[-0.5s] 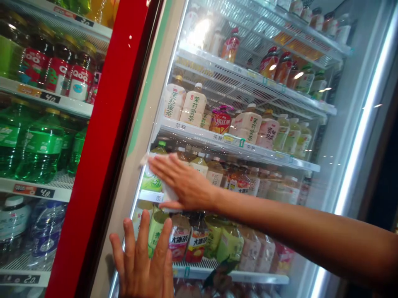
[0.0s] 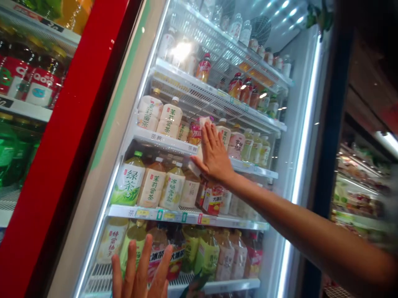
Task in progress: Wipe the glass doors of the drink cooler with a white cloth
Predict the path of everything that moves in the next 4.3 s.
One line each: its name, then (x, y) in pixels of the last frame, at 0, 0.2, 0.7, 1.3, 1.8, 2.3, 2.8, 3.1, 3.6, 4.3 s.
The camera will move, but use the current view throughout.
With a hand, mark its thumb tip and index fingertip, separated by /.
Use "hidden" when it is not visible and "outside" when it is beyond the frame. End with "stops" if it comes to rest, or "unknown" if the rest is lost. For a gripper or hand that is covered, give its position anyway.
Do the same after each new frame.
white cloth: (201, 145) (197, 202) (228, 173) (256, 126) (224, 106) (258, 145) (267, 176) (282, 152) (285, 165) (257, 179)
right hand: (182, 170)/(192, 136) (196, 218)/(185, 184) (229, 194)/(226, 162) (234, 138)/(246, 112) (202, 121)/(213, 93) (244, 157)/(261, 130) (259, 181)/(275, 154) (265, 156)/(292, 137) (272, 158)/(283, 138) (246, 179)/(267, 154)

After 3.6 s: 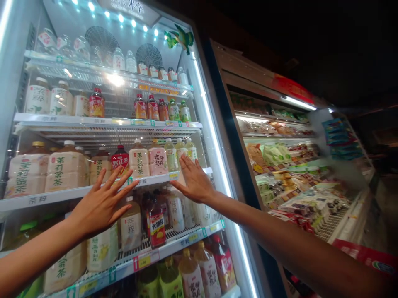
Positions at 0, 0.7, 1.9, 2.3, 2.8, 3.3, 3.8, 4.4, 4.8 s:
white cloth: (185, 175) (165, 201) (106, 197) (132, 221) (140, 267) outside outside (224, 274) (215, 296)
left hand: (134, 208)/(140, 181) (113, 219)/(121, 191) outside/(42, 258) outside/(80, 264) outside/(111, 288) outside outside/(159, 295) outside/(185, 280) outside/(180, 281)
right hand: (169, 175)/(178, 149) (155, 206)/(167, 171) (81, 233)/(97, 189) (116, 265)/(122, 223) outside/(141, 255) outside/(145, 288) outside/(194, 289) (219, 268)/(231, 250) (208, 285)/(221, 264)

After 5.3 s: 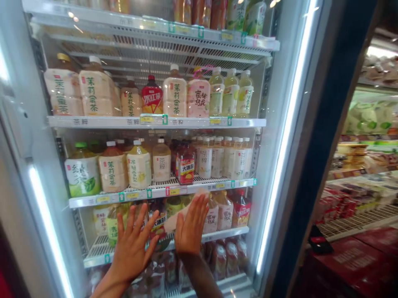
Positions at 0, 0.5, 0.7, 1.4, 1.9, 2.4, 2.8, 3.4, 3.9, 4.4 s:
white cloth: (180, 217) (124, 222) (116, 256) (91, 250) (148, 246) (184, 232) (202, 244) (241, 210) (228, 144) (136, 102)
left hand: (160, 236)/(158, 213) (113, 242)/(110, 224) (103, 251)/(100, 232) (74, 260)/(62, 238) (117, 242)/(113, 225) (154, 229)/(160, 213) (168, 228)/(176, 213) (180, 229)/(190, 214) (131, 194)/(137, 173) (86, 168)/(77, 140)
right hand: (179, 219)/(194, 204) (128, 227)/(128, 208) (113, 248)/(112, 229) (90, 250)/(85, 231) (153, 234)/(151, 221) (186, 223)/(197, 209) (205, 231)/(218, 220) (236, 213)/(257, 204) (214, 144)/(239, 123) (123, 119)/(134, 73)

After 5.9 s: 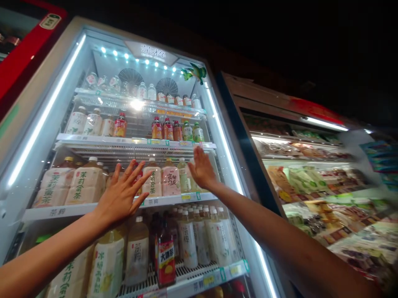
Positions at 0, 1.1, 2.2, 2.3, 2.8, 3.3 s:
white cloth: (195, 166) (136, 221) (131, 214) (108, 279) outside (188, 295)
left hand: (148, 195)/(152, 173) (111, 213)/(117, 186) (76, 269)/(81, 231) (82, 270)/(87, 232) outside/(99, 255) outside/(128, 285)
right hand: (186, 166)/(191, 148) (134, 223)/(134, 192) (125, 222)/(128, 193) (109, 273)/(102, 237) outside/(122, 268) outside/(176, 272)

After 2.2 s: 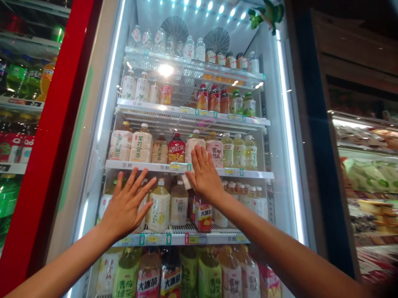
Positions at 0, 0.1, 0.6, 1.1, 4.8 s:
white cloth: (190, 174) (176, 215) (192, 231) (236, 240) hidden
left hand: (154, 204)/(157, 179) (158, 206)/(162, 181) (169, 224)/(173, 198) (189, 250)/(194, 223) unknown
right hand: (182, 180)/(189, 156) (173, 212)/(169, 187) (191, 235)/(185, 211) (219, 243)/(228, 223) unknown

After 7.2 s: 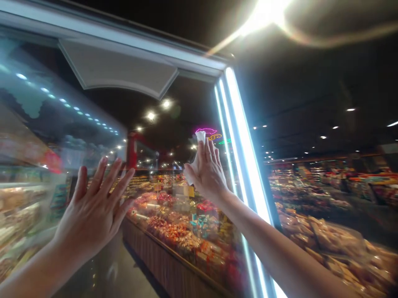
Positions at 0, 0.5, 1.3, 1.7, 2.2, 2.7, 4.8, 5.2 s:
white cloth: (197, 157) (180, 160) (54, 274) outside outside outside (253, 217) (236, 222)
left hand: (129, 199)/(137, 172) (149, 171)/(151, 148) (8, 255)/(13, 218) outside outside outside (210, 271)/(213, 244) (191, 272)/(194, 246)
right hand: (170, 180)/(187, 147) (175, 169)/(178, 135) outside/(47, 234) outside outside outside (243, 236)/(256, 211) (224, 242)/(236, 212)

